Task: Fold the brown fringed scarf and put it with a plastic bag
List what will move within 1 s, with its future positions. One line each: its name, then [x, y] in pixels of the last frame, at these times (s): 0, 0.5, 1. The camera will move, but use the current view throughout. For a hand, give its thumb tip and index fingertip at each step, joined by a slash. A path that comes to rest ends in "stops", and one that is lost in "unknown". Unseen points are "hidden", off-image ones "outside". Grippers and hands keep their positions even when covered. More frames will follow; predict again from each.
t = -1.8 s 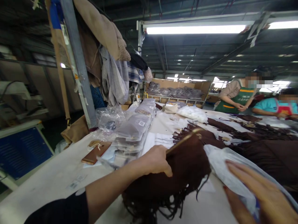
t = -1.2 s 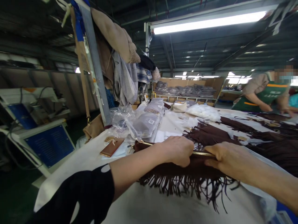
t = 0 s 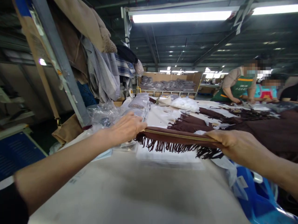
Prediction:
brown fringed scarf: [177, 138] [164, 191] [163, 191]
left hand: [139, 129]/[140, 132] [124, 203]/[136, 194] [183, 218]/[188, 208]

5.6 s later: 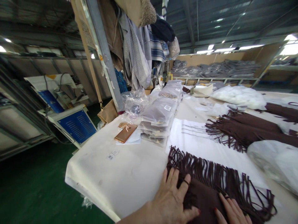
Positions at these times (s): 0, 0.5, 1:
left hand: [200, 212]/[189, 174] outside [174, 162]/[168, 163]

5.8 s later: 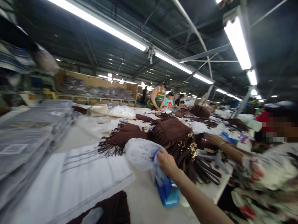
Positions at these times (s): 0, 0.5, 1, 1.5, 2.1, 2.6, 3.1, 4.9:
small clear plastic bag: hidden [119, 207] outside outside outside outside outside outside
long plastic-wrapped strap: [91, 217] [91, 217] [91, 217] [91, 217] outside outside outside outside
right hand: [157, 158]/[157, 158] [146, 217]/[137, 206] outside/[134, 204] outside [120, 217]/[120, 216] [101, 205]/[104, 205] [80, 199]/[86, 201] outside/[84, 220]

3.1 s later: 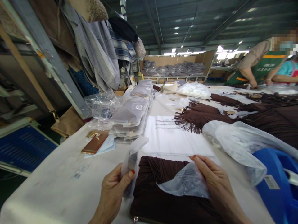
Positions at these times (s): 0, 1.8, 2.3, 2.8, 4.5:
small clear plastic bag: [186, 183] [176, 183] [181, 187] [166, 174] [166, 174]
long plastic-wrapped strap: [131, 166] [176, 180] [176, 175] [172, 179] [172, 179]
left hand: [134, 171]/[133, 168] [167, 184]/[178, 178] [166, 183]/[176, 174] [156, 153]/[159, 144] [172, 137]/[174, 138]
right hand: [192, 155]/[189, 157] [187, 192]/[189, 170] unknown

